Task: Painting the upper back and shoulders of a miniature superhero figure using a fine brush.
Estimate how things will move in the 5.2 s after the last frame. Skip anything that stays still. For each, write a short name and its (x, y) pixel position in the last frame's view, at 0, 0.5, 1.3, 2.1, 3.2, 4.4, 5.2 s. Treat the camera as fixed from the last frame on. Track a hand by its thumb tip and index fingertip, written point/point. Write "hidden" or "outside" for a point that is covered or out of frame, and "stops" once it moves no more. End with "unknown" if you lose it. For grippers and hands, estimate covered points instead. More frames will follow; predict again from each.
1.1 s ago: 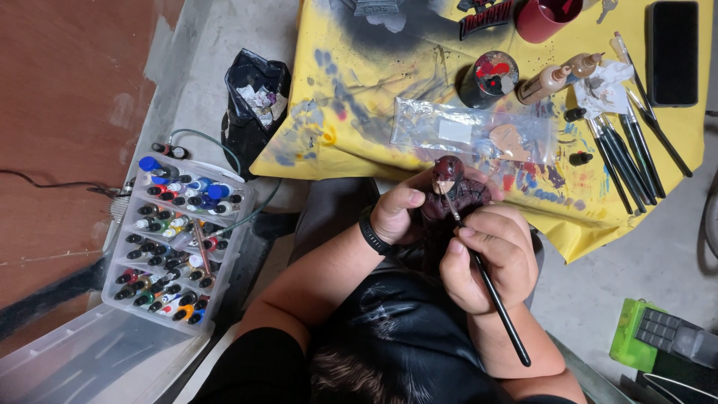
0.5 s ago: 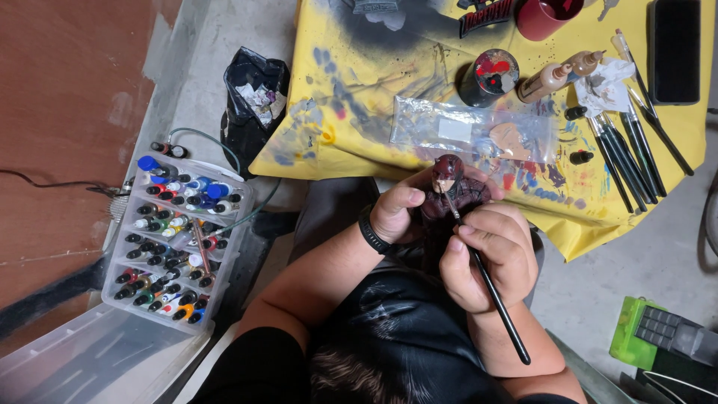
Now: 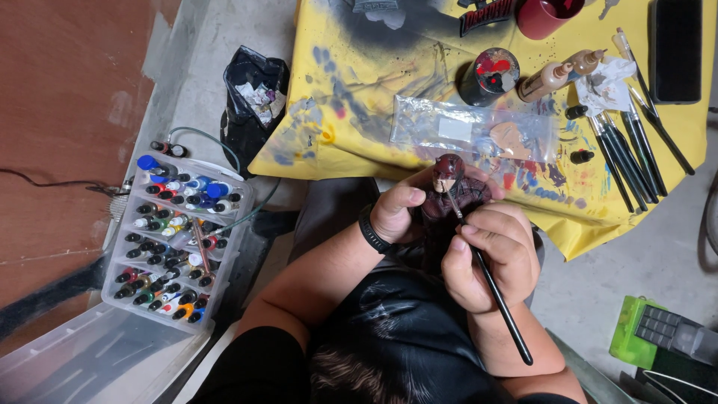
black-handled fine paintbrush: (488, 276) (491, 278) (487, 274) (490, 272) (575, 271) (587, 255) (579, 248)
left hand: (416, 199)/(483, 172) (416, 198)/(484, 173) (417, 199)/(484, 170) (417, 196)/(484, 169) (429, 191)/(470, 164) (431, 182)/(446, 161) (427, 168)/(478, 199)
right hand: (455, 237)/(463, 230) (458, 236)/(467, 232) (453, 235)/(462, 229) (457, 233)/(467, 227) (557, 232)/(577, 238) (572, 227)/(590, 229) (560, 224)/(574, 224)

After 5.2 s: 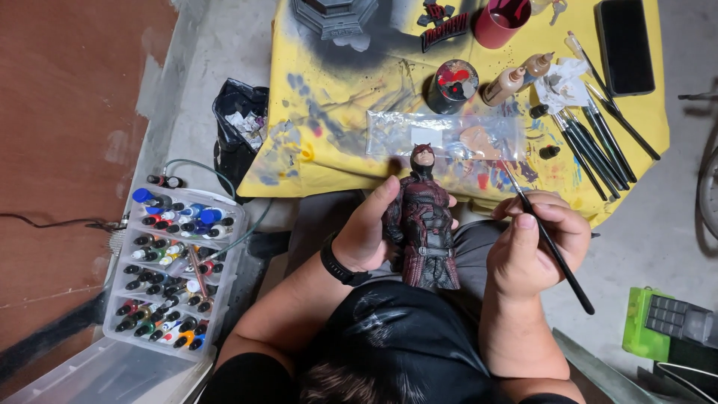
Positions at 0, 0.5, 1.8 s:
dark red superhero figure: (425, 219) (419, 218) (303, 154)
left hand: (398, 176)/(451, 201) (388, 174)/(446, 191) (272, 150)/(290, 94)

